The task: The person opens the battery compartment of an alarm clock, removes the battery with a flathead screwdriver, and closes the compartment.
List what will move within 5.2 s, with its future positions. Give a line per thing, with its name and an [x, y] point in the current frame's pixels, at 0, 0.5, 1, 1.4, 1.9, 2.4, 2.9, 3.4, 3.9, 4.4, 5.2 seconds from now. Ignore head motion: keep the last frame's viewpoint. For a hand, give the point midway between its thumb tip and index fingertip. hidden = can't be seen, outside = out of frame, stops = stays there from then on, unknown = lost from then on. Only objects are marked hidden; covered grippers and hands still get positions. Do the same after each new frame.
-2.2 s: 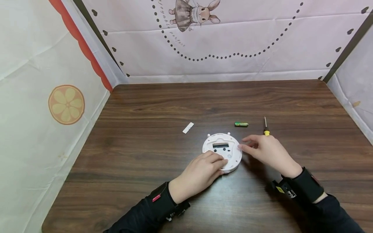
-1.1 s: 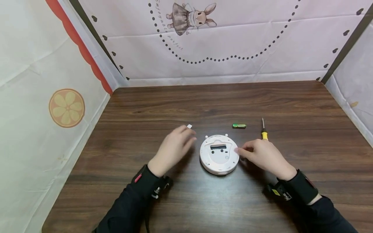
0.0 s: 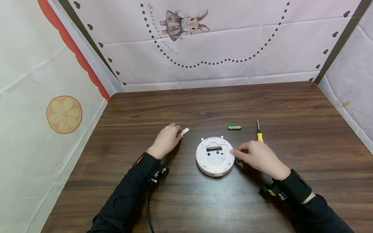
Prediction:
white battery cover: [184, 132] [184, 132] [184, 131] [185, 132] [204, 134] [214, 146] [214, 147] stops
left hand: [176, 135] [175, 134] [175, 133] [175, 132] [191, 135] [200, 145] [203, 149] stops
right hand: [226, 155] [226, 155] [226, 155] [226, 153] [217, 141] [212, 142] [212, 148] [211, 148] [211, 148] [211, 148] [214, 149]

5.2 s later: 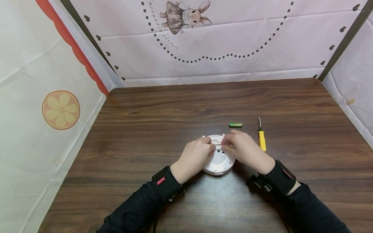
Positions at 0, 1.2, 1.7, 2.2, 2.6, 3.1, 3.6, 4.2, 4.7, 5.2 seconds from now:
left hand: [205, 149] [206, 149] [205, 148] [206, 148] [206, 148] [205, 148] [204, 142] stops

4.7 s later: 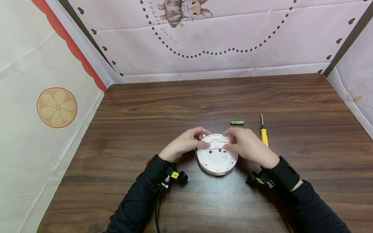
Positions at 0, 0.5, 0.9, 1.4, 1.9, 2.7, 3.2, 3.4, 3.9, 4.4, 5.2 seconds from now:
right hand: [216, 141] [213, 145] [209, 148] [208, 147] [211, 146] [210, 145] [209, 144] [209, 145] [209, 146] stops

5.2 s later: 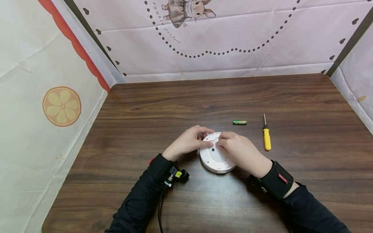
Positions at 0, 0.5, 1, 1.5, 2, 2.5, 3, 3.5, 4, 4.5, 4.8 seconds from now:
right hand: [211, 148] [211, 148] [211, 149] [212, 148] [218, 142] [213, 147] stops

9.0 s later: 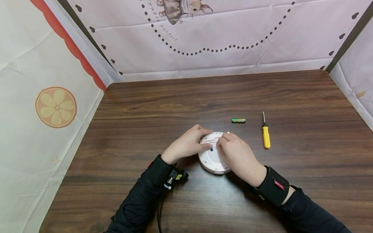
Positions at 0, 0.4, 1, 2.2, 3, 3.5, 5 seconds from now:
right hand: [212, 146] [212, 146] [211, 146] [221, 135] [221, 146] [220, 145] [218, 140]

